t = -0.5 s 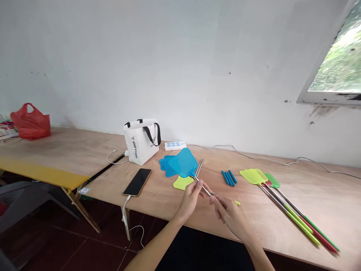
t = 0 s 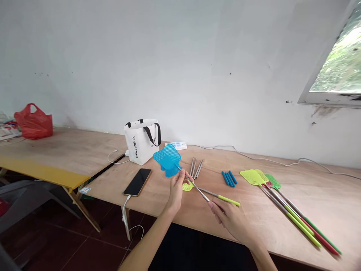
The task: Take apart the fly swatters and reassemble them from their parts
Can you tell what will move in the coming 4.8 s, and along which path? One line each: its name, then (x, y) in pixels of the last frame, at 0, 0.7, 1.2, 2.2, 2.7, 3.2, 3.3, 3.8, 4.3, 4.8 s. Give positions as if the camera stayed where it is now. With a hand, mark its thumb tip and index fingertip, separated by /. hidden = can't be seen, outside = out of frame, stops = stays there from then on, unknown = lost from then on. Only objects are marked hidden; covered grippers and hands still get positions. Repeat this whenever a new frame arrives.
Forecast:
blue telescopic fly swatter: (192, 183) (190, 184) (191, 181) (194, 182) (203, 195) (204, 195) (204, 194) (202, 197) stops
left hand: (186, 169)/(189, 178) (142, 156)/(144, 164) (137, 156)/(145, 162) (181, 169)/(189, 177) (209, 193)/(219, 198) (218, 200)/(221, 209) (219, 201)/(222, 209) (216, 204)/(215, 220) (217, 206)/(215, 220) (215, 201)/(212, 216)
right hand: (211, 201)/(218, 217) (251, 210)/(259, 222) (257, 209)/(259, 215) (230, 198)/(236, 210) (213, 198)/(209, 201) (216, 201)/(215, 203) (216, 201)/(214, 202) (216, 204)/(207, 199) (218, 207)/(205, 196) (215, 200)/(211, 201)

